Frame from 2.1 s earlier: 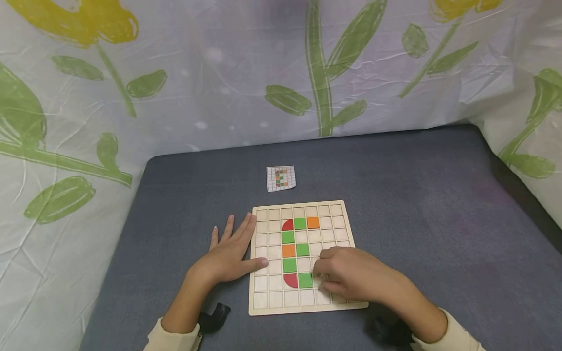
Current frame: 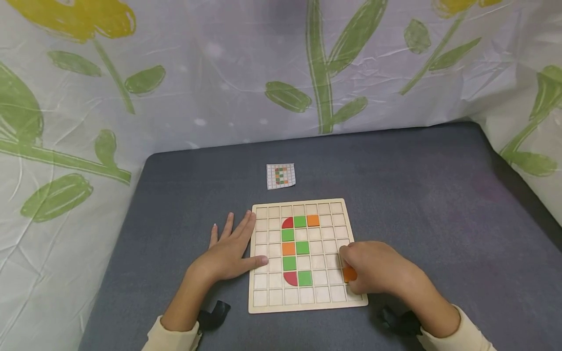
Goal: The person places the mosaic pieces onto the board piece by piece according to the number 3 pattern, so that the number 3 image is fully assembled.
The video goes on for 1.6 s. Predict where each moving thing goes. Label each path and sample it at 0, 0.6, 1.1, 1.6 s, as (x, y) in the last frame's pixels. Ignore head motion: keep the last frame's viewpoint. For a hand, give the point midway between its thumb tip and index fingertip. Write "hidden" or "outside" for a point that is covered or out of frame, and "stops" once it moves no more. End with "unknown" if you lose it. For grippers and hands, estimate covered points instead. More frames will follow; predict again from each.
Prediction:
orange square mosaic tile: (350, 274) (345, 275) (334, 275) hidden
right hand: (349, 275) (345, 276) (334, 276) unknown

